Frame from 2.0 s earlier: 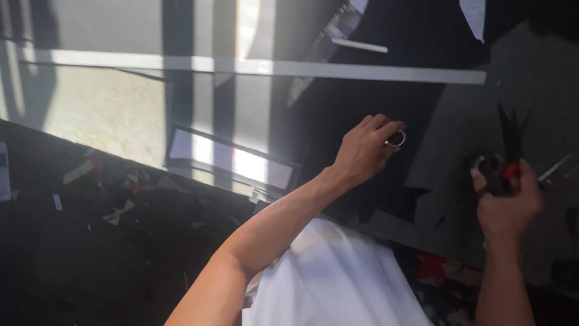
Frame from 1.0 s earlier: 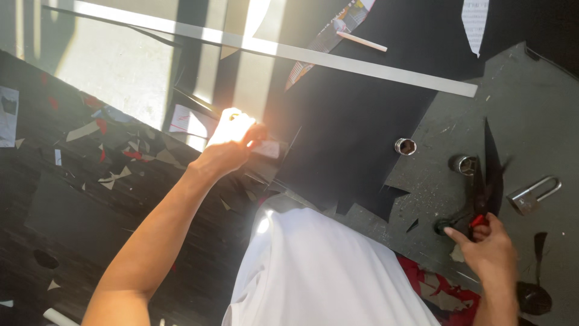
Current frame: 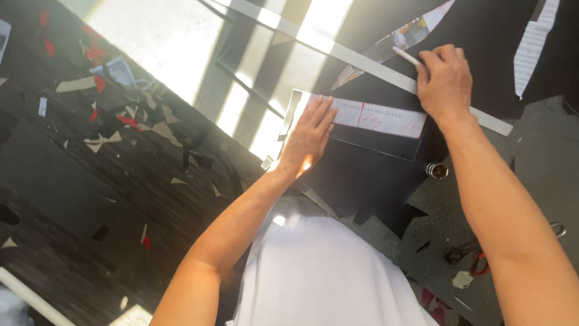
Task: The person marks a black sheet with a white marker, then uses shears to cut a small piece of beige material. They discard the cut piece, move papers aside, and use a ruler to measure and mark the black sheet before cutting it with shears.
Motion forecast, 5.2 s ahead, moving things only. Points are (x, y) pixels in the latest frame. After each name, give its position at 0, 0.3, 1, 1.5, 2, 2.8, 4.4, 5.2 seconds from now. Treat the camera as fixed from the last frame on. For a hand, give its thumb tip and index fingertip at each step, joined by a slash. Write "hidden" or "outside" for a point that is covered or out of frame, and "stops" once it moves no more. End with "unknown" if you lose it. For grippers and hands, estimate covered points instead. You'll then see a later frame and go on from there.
white marker pen: (412, 60) (447, 73) (337, 143) (320, 125) (324, 127) (348, 154) (424, 178) (422, 203)
white paper strip with red writing: (360, 115) (362, 111) (398, 26) stops
rectangular black and beige piece: (353, 131) (354, 135) (368, 155) (359, 143) stops
long metal ruler: (312, 40) (312, 40) (312, 40) (312, 40) (312, 40) (312, 40) (312, 40) (331, 40)
left hand: (332, 127)/(336, 107) (300, 110)/(304, 98) (298, 140)/(305, 112) (299, 140)/(308, 105) (297, 144)/(306, 103) (329, 143)/(345, 118) (394, 173)/(425, 149) (393, 80)/(390, 21)
right hand: (426, 68)/(424, 61) (439, 87)/(446, 76) (333, 139)/(327, 133) (308, 135)/(303, 127) (311, 126)/(307, 121) (342, 147)/(341, 134) (419, 176)/(419, 169) (411, 197)/(414, 183)

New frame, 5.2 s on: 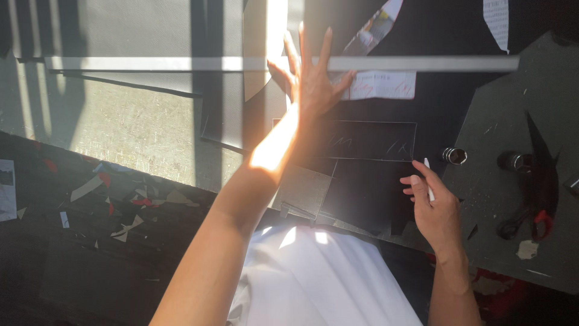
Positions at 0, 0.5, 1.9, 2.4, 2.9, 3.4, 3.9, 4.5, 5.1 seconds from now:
chrome socket: (454, 156) (454, 156) (454, 156) (454, 156) (454, 156) (454, 156) (454, 156) (310, 139) (296, 141)
white marker pen: (429, 179) (425, 157) (315, 145) (333, 151) (332, 151) (335, 150) (453, 158) (306, 129) (578, 250)
rectangular black and beige piece: (344, 140) (344, 140) (261, 151) (254, 141) (254, 133) (259, 133) (260, 130) (251, 135) (251, 135)
long metal ruler: (285, 63) (164, 25) hidden hidden hidden hidden hidden hidden (235, 1)
left hand: (353, 78)/(328, 29) (343, 20)/outside (228, 142)/(199, 119) (215, 125)/(198, 103) (239, 143)/(222, 123) (247, 144)/(226, 124) (249, 145)/(224, 123) (246, 147)/(223, 123) (431, 192)/(443, 162)
right hand: (413, 178)/(411, 163) (394, 162)/(413, 145) (303, 163)/(298, 144) (315, 165)/(312, 146) (313, 165)/(311, 145) (313, 164)/(312, 144) (411, 170)/(431, 151) (292, 156)/(292, 135) (544, 238)/(564, 226)

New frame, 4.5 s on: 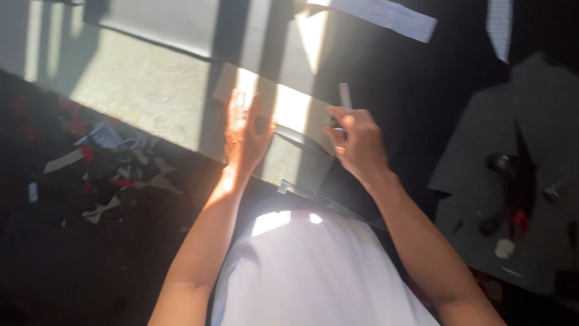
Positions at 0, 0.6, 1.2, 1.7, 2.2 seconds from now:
chrome socket: (335, 123) (317, 126) (317, 126) (317, 126) hidden
chrome socket: (499, 164) (499, 164) (491, 174) (229, 101) (222, 104)
silver padlock: (554, 190) (554, 190) (563, 197) (323, 136) (262, 121)
white marker pen: (346, 104) (576, 249) outside (352, 120) (289, 106)
left hand: (274, 120)/(257, 91) (452, 180)/(470, 150) (485, 187)/(489, 165) (242, 105)/(226, 92) (229, 110)/(213, 90)
right hand: (327, 129)/(330, 108) (546, 237)/(564, 227) (546, 201)/(568, 205) (328, 156)/(333, 127) (279, 144)/(273, 109)

